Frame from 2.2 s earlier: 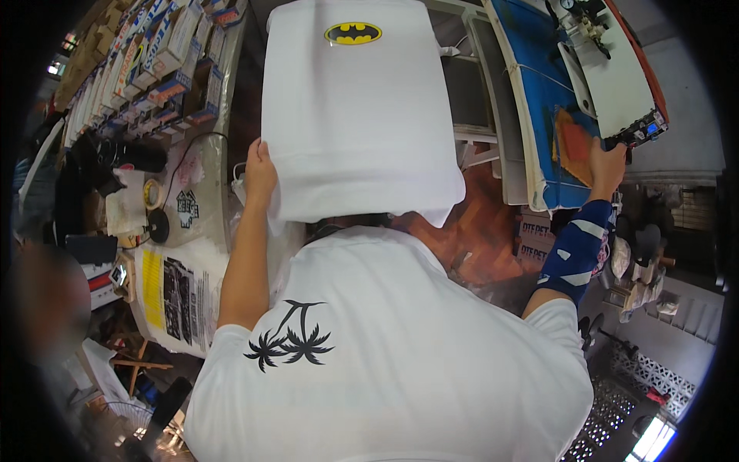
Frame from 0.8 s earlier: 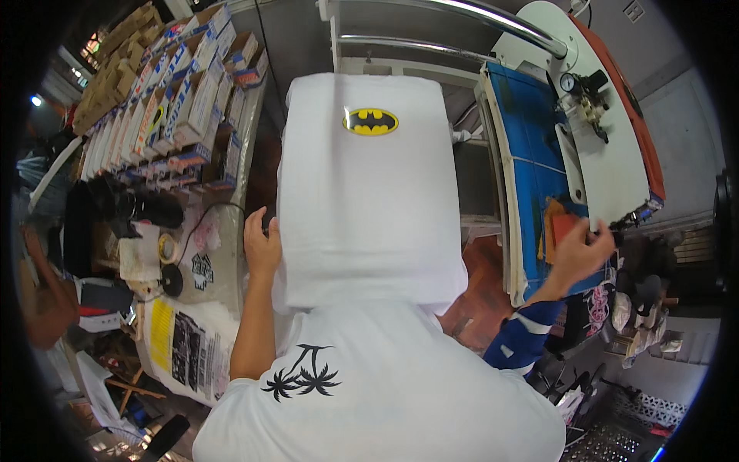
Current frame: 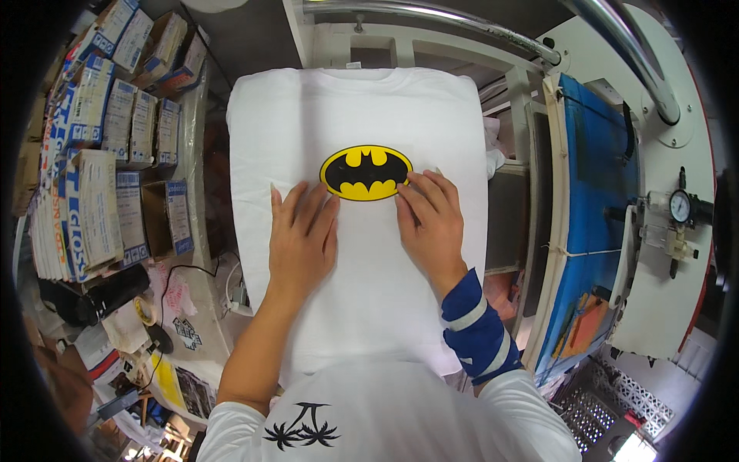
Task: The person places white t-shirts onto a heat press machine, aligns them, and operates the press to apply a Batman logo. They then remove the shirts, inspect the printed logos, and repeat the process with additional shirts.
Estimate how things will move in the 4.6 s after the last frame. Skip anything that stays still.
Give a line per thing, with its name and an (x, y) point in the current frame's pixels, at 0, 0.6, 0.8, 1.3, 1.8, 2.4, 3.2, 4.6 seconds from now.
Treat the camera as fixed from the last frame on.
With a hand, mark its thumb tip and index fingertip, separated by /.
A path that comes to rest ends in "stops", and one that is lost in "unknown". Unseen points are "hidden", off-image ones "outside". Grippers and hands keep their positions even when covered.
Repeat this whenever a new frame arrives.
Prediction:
heat press head with blue plate: (624, 237) (624, 237) (624, 237) (624, 237) (607, 229) (466, 363) outside outside
left hand: (328, 222)/(334, 200) (328, 222)/(333, 200) (325, 223)/(334, 199) (223, 269)/(222, 261) (285, 334)/(283, 331) (297, 359)/(297, 358) (373, 426)/(371, 422) (408, 458)/outside
right hand: (404, 199)/(404, 186) (403, 200)/(403, 188) (404, 199)/(405, 187) (633, 330)/(633, 328) (620, 324)/(606, 314) (449, 424)/(545, 452) outside outside

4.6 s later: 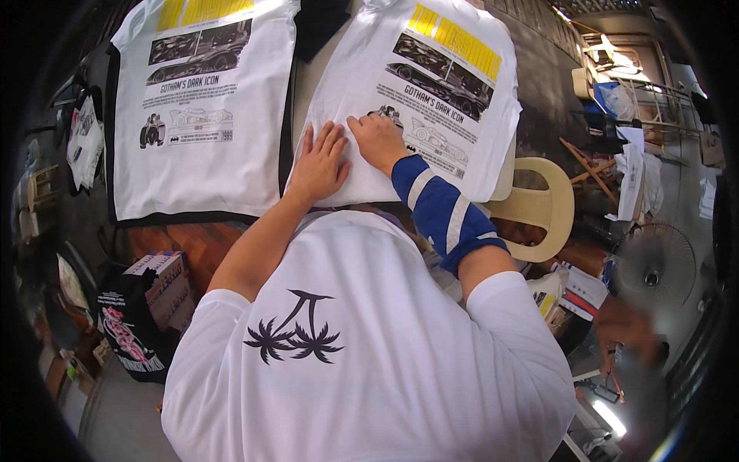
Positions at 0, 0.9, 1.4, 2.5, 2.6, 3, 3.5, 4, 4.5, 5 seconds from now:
white t-shirt with Batman logo and Gotham print: (416, 104) (416, 104) (416, 104) (416, 104) (416, 104) (396, 110) (393, 86) (424, 130) (475, 310) (357, 439)
large clear transfer film: (433, 92) (438, 82) (453, 90) (566, 133) (576, 166) (458, 328) (430, 327) (449, 347) (475, 372) hidden
left hand: (345, 164)/(344, 136) (342, 166)/(350, 140) (405, 142)/(415, 122) (388, 135)/(386, 103) (388, 143)/(387, 111) (331, 44)/(321, 32) (409, 26)/(398, 22) (472, 101)/(473, 80) (470, 321)/(480, 326) (396, 415)/(396, 416)
right hand: (360, 131)/(357, 124) (447, 100)/(448, 95) (434, 131)/(438, 117) (586, 185)/(587, 184) (578, 230)/(579, 227) (397, 348)/(404, 349) (366, 326)/(367, 324) (408, 336)/(405, 335) (480, 327)/(482, 306) outside

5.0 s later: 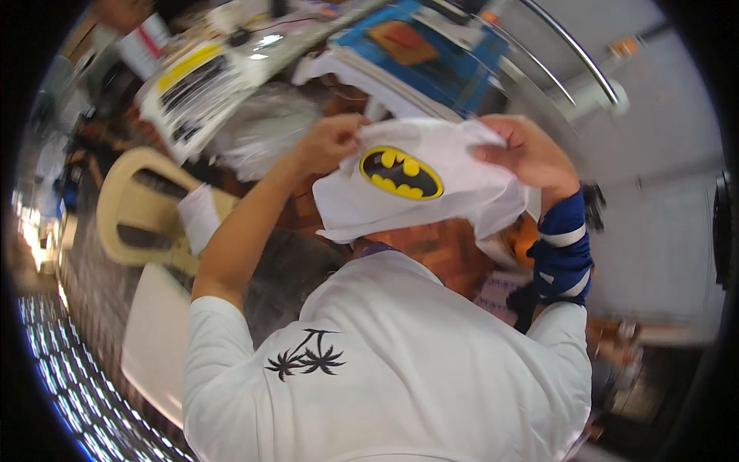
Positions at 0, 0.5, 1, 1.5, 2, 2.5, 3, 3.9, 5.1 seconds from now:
white t-shirt with Batman logo and Gotham print: (421, 179) (592, 199) (644, 203) (678, 147) (574, 151) (558, 152) (539, 172) (537, 170) (543, 181)
small clear transfer film: (401, 173) (578, 183) (612, 183) (588, 175) (569, 170) (561, 170) (529, 197) (525, 199) (518, 261)
left hand: (359, 143)/(362, 139) (571, 215)/(573, 196) (592, 215)/(586, 204) (651, 75)/(647, 65) (505, 181)/(509, 208) (533, 181)/(528, 177) (471, 203)/(472, 197) (475, 211)/(477, 202) (474, 159)/(467, 155)
right hand: (472, 159)/(465, 145) (628, 202)/(625, 188) (666, 216)/(670, 189) unknown

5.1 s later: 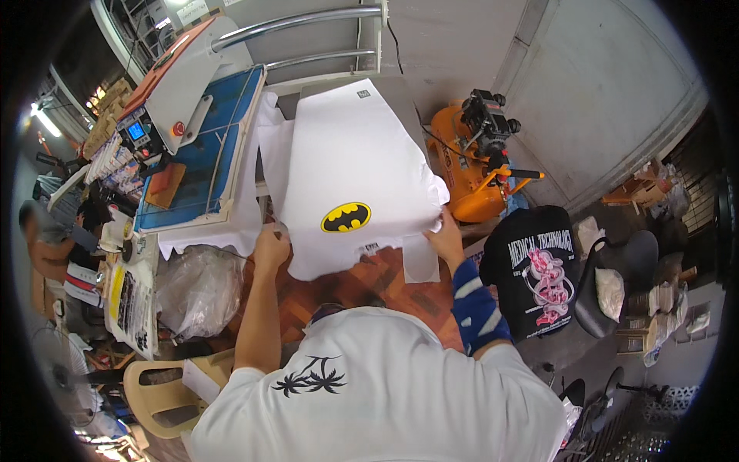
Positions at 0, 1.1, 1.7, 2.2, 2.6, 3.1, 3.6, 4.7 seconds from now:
white t-shirt with Batman logo: (231, 234) (231, 234) (231, 234) (231, 234) (199, 183) (195, 178) (209, 186) (219, 175)
yellow and black Batman logo transfer: hidden hidden (201, 134) (201, 134) (201, 134) (201, 134) (199, 136) (243, 124)
heat press head with blue plate: (187, 129) (192, 130) (231, 120) (315, 99) (345, 92) (334, 108) stops
white t-shirt with Batman logo and Gotham print: (356, 179) (228, 162) stops
small clear transfer film: (420, 259) (432, 279) (246, 255) hidden hidden hidden hidden hidden
left hand: (282, 227)/(279, 226) (179, 163)/(160, 155) (220, 257)/(223, 251) (190, 293)/(199, 298) (176, 246)/(189, 244) (169, 259)/(174, 258) (138, 230)/(146, 229) (178, 167)/(184, 169)
right hand: (434, 226)/(444, 212) (439, 279)/(440, 273) (264, 199)/(261, 182) (327, 88)/(363, 69) (383, 90)/(412, 76) (364, 104)/(377, 99) (263, 199)/(270, 200) (267, 134)/(277, 135)

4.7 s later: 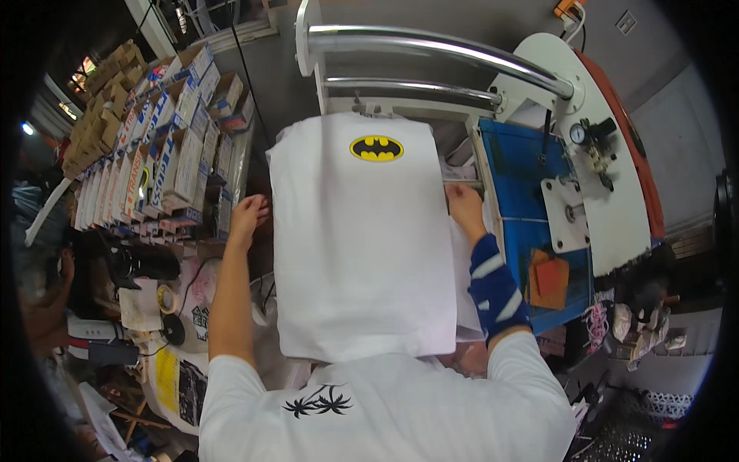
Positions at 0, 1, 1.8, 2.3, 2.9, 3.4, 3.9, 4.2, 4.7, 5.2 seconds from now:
white t-shirt with Batman logo: (364, 237) (370, 198) (374, 191) (377, 200) (389, 208) (388, 198) (375, 202) (378, 195) (378, 199) (383, 199)
yellow and black Batman logo transfer: (376, 148) (393, 122) (392, 116) hidden hidden hidden hidden hidden hidden hidden
left hand: (258, 203)/(264, 203) (282, 111)/(275, 122) (335, 130)/(334, 118) (294, 250)/(290, 252) (313, 261)/(304, 257) (304, 160)/(304, 158) (313, 127)/(308, 129) (318, 123)/(319, 117) (302, 211)/(300, 211) (313, 262)/(311, 264)
right hand: (449, 192)/(453, 192) (456, 109)/(468, 114) (403, 113)/(413, 107) (460, 254)/(453, 273) (462, 255)/(462, 261) (450, 163)/(450, 165) (429, 131)/(431, 139) (437, 126)/(443, 130) (459, 229)/(459, 248) (474, 245)/(472, 243)

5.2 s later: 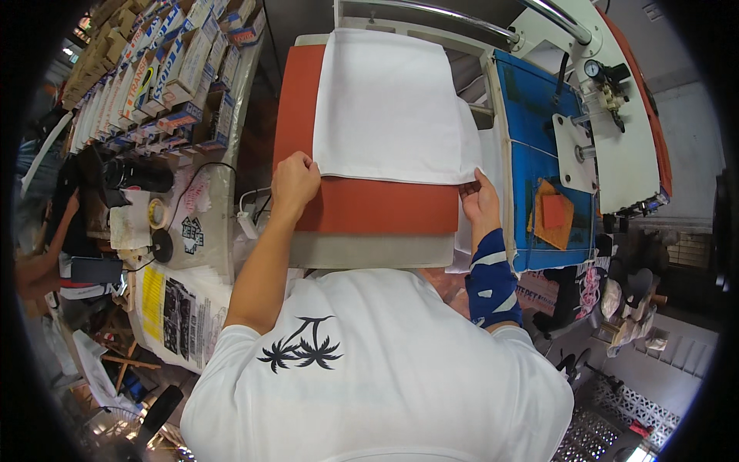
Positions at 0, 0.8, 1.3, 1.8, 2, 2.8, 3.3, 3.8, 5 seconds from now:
small black label transfer: hidden hidden (194, 230) (194, 230) (182, 225) (350, 156) (346, 154) stops
left hand: (310, 165)/(308, 168) (332, 201)/(332, 186) (194, 237)/(192, 234) (191, 231)/(184, 232) (177, 227)/(173, 225) (312, 179)/(326, 169) (307, 179)/(319, 168) (309, 164)/(328, 151) (311, 165)/(338, 153)
right hand: (479, 171)/(476, 170) (473, 154)/(455, 157) (481, 168)/(469, 168) (397, 223)/(401, 243) (398, 220)/(401, 239) (354, 153)/(361, 150) (354, 158)/(354, 147) stops

